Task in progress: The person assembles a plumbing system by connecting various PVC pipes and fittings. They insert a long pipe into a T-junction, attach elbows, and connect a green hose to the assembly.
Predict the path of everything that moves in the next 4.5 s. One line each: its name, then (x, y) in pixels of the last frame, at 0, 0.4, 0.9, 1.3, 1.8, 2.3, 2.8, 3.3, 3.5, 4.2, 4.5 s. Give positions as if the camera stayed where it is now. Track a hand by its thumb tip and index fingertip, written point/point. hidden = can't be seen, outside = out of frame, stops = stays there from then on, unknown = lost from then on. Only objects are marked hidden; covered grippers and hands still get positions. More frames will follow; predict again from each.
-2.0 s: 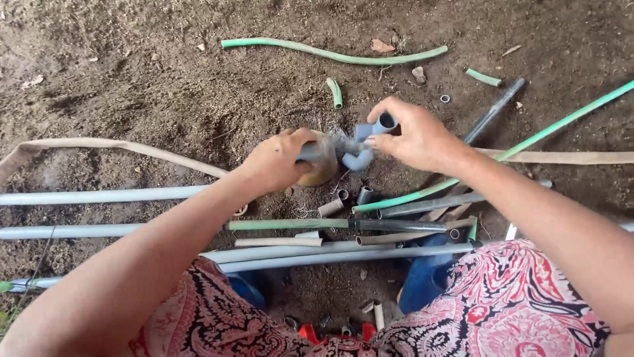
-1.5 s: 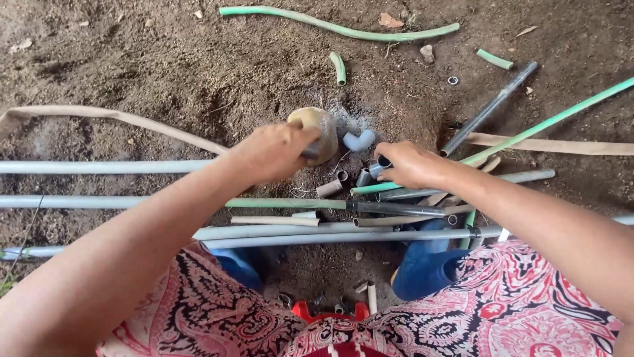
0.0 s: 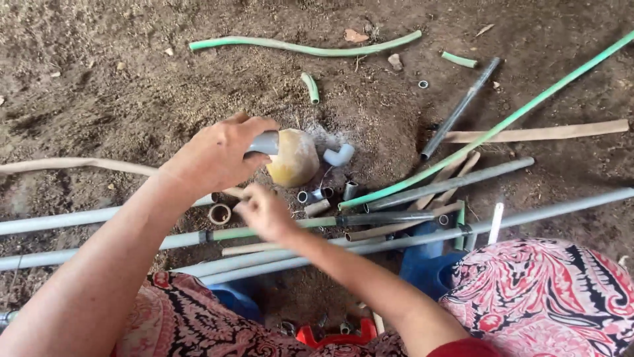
short curved grey pipe piece: (262, 144) (268, 152) (284, 132) (292, 118) (311, 120) (308, 119) (308, 119) (304, 123) (306, 123) stops
blue-grey PVC elbow: (340, 157) (334, 148) (343, 88) (365, 96) (356, 115) (349, 115) (348, 120) (347, 127) (350, 124) (368, 100) (359, 97)
left hand: (266, 162)/(278, 130) (267, 165)/(279, 132) (285, 150)/(290, 115) (302, 140)/(298, 103) (331, 141)/(325, 101) (325, 139)/(323, 108) (326, 138)/(322, 104) (325, 143)/(319, 104) (325, 142)/(320, 104) (328, 150)/(324, 110) (328, 151)/(324, 112)
right hand: (241, 209)/(242, 199) (330, 164)/(334, 148) (333, 67)/(335, 88) (349, 106)/(355, 82) (358, 93)/(347, 94) (351, 101)/(346, 87) (345, 109)/(345, 89) (345, 113)/(342, 103) (349, 110)/(344, 105) (353, 86)/(351, 65) (345, 98)/(355, 65)

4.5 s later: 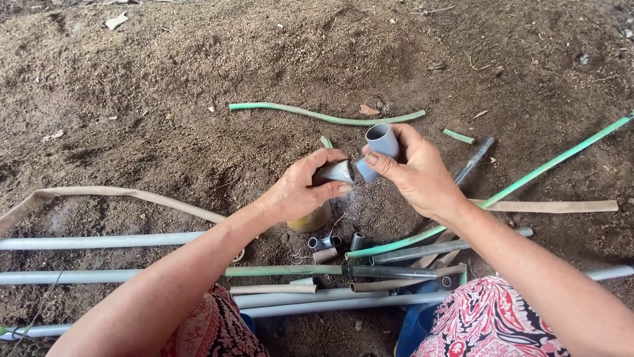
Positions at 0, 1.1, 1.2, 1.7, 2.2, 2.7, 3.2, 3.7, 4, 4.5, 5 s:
short curved grey pipe piece: (333, 173) (301, 255) stops
blue-grey PVC elbow: (379, 149) (386, 183) (386, 186) (381, 195) (385, 199) (378, 196) (382, 181) (375, 182) (368, 179) (363, 187) (362, 193)
long light grey PVC pipe: (99, 241) (99, 241) (99, 241) (27, 247) (22, 240) (84, 221) (182, 255) (176, 221) (172, 189) (168, 190) (139, 212)
left hand: (349, 190)/(347, 161) (248, 227)/(245, 222) (232, 237)/(226, 226) (215, 234)/(223, 224) (223, 223)/(216, 223) (259, 205)/(248, 203) (338, 197)/(322, 183) (342, 192)/(328, 184) (338, 190)/(333, 179) (335, 193)/(333, 183) (341, 210)/(321, 197)
right hand: (366, 151)/(374, 129) (376, 191)/(371, 170) (377, 195)/(374, 176) (371, 205)/(367, 188) (374, 209)/(370, 193) (369, 205)/(363, 186) (376, 171)/(370, 166) (370, 165)/(362, 170) (363, 163)/(357, 168) (356, 169)/(353, 175) (360, 219)/(346, 175)

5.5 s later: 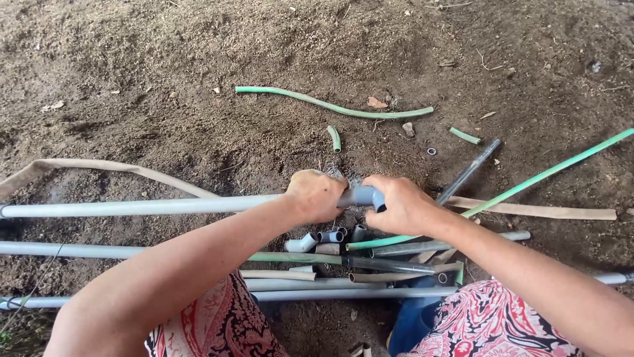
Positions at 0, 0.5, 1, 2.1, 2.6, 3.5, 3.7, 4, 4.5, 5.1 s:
blue-grey PVC elbow: (369, 196) (362, 193) (343, 210) (333, 176) stops
long light grey PVC pipe: (173, 206) (177, 206) (182, 202) (179, 189) (185, 191) (187, 190) (181, 190) (189, 189) (212, 185) (198, 188)
left hand: (341, 207)/(336, 197) (342, 201)/(333, 195) (317, 226)/(319, 218) (306, 192)/(305, 174) (318, 196)/(313, 174) (317, 209)/(313, 174) stops
right hand: (368, 221)/(361, 189) (360, 209)/(363, 183) (341, 221)/(347, 216) (394, 220)/(389, 203) (435, 240)/(433, 226) (411, 274)/(402, 261) (408, 271)/(400, 261) (406, 275)/(400, 264) (402, 275)/(395, 264) (425, 262)/(422, 247)

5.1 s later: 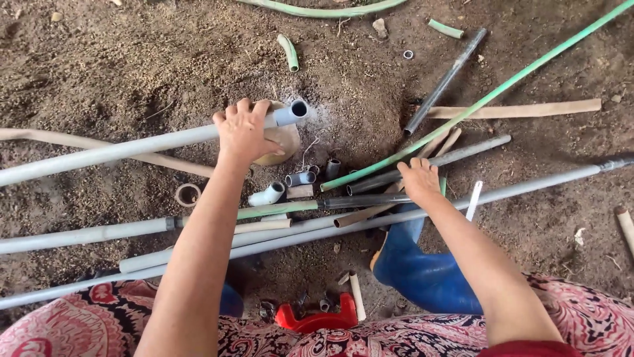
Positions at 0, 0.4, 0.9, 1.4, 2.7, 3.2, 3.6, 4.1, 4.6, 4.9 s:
long light grey PVC pipe: (114, 152) (113, 155) (105, 154) (104, 154) (111, 151) (106, 154) (98, 156) (88, 160) (82, 162) (79, 162)
dirty dark grey pipe: (434, 163) (431, 155) (492, 6) (496, 36) (466, 159) stops
long green hose: (501, 88) (501, 88) (501, 88) (501, 88) (501, 88) (507, 82) (479, 60) outside outside outside
right hand: (404, 186)/(401, 171) (408, 165)/(409, 152) (457, 20)/outside (413, 84)/(427, 72) (375, 156)/(381, 166) (378, 165)/(382, 172) (374, 141)/(381, 136) (372, 65)/(383, 37) (353, 12)/outside (332, 25)/outside

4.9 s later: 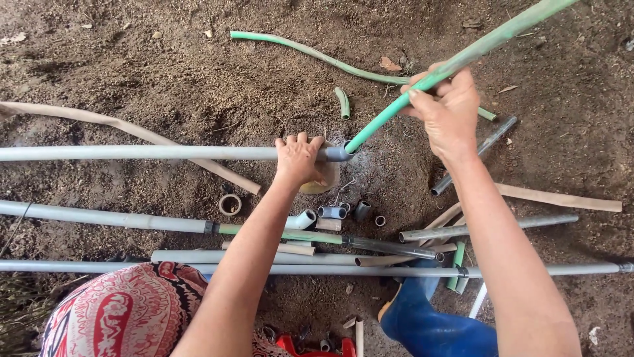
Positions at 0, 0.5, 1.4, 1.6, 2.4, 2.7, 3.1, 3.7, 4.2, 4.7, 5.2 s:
long light grey PVC pipe: (149, 152) (145, 153) (163, 152) (177, 155) (139, 154) (139, 154) (139, 154) (139, 154) (139, 154) (143, 155) (160, 154)
long green hose: (495, 39) (482, 48) (552, 11) outside outside outside (451, 24) outside outside outside (589, 64)
left hand: (325, 183)/(319, 144) (322, 185)/(319, 143) (325, 181)/(321, 142) (321, 182)/(322, 142) (335, 138)/(335, 102) (373, 120)/(376, 55) (393, 105)/(383, 79) (379, 113)/(376, 73) (366, 133)/(357, 107) (316, 159)/(324, 150) (316, 159)/(328, 143)
right hand: (411, 89)/(431, 70) (374, 115)/(387, 101) (417, 71)/(419, 71) (394, 83)/(396, 82) (382, 71)/(389, 66) (373, 74)/(380, 65) (385, 78)/(393, 77) (377, 75)/(384, 72) (382, 72)/(383, 77) (443, 55)/(447, 59) (511, 79)/(510, 84)

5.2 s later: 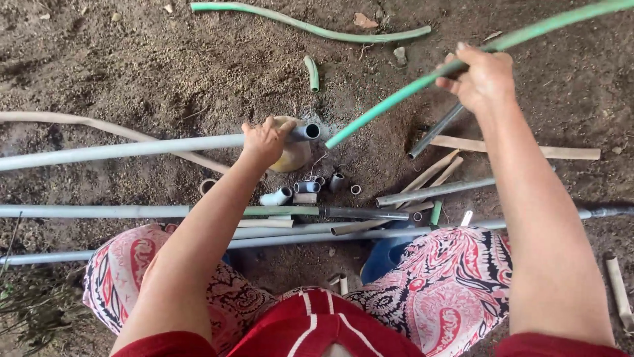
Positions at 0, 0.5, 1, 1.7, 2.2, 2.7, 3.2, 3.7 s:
blue-grey PVC elbow: (307, 186) (307, 186) (307, 186) (306, 196) (305, 197) (321, 175) (323, 119) (317, 126)
long light grey PVC pipe: (134, 149) (129, 151) (126, 152) (122, 155) (119, 155) (118, 154) (114, 153) (113, 154)
long green hose: (505, 43) (491, 96) (500, 112) stops
right hand: (457, 48)/(455, 53) (451, 124)/(458, 131) (330, 183)/(332, 177) (306, 201)/(312, 191) (302, 206)/(308, 190) (329, 178)/(325, 166) (329, 126)/(319, 113) (324, 126)/(314, 125)

